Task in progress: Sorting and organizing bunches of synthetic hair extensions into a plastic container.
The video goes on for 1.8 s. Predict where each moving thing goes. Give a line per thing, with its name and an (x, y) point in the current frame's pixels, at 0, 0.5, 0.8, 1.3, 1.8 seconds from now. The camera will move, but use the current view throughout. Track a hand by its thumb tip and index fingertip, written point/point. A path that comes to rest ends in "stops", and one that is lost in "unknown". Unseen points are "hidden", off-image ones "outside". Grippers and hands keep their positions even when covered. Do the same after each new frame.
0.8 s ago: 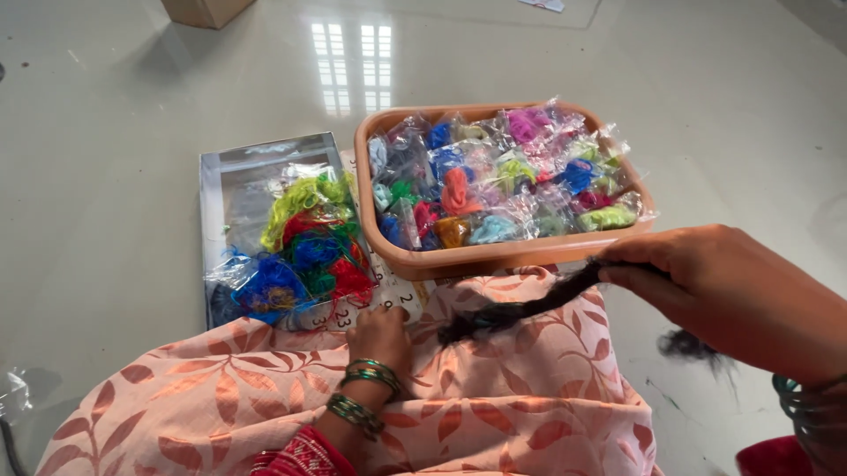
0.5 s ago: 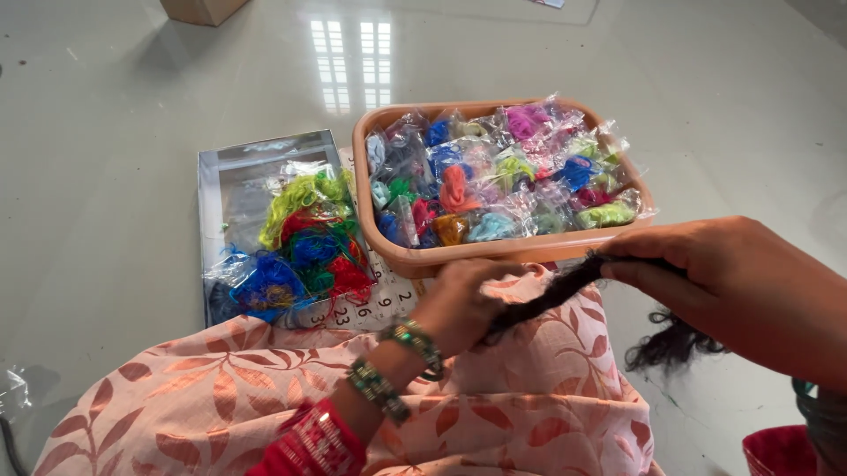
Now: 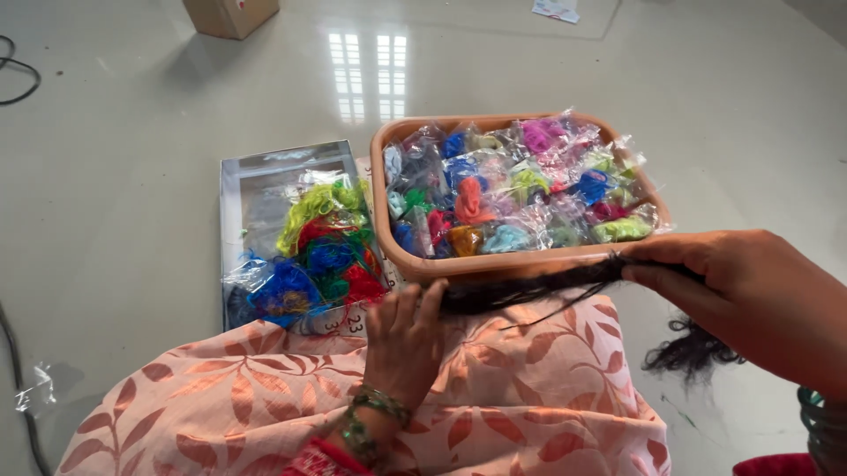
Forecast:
bunch of black synthetic hair: (602, 272) (608, 265) (613, 270) (607, 299) (605, 312)
left hand: (437, 317)/(428, 280) (509, 297)/(523, 265) (446, 263)/(442, 243) (420, 295)/(439, 283) (469, 303)/(470, 298)
right hand: (626, 271)/(619, 257) (633, 267)/(625, 252) (661, 276)/(648, 266) (648, 303)/(639, 294) (638, 316)/(630, 305)

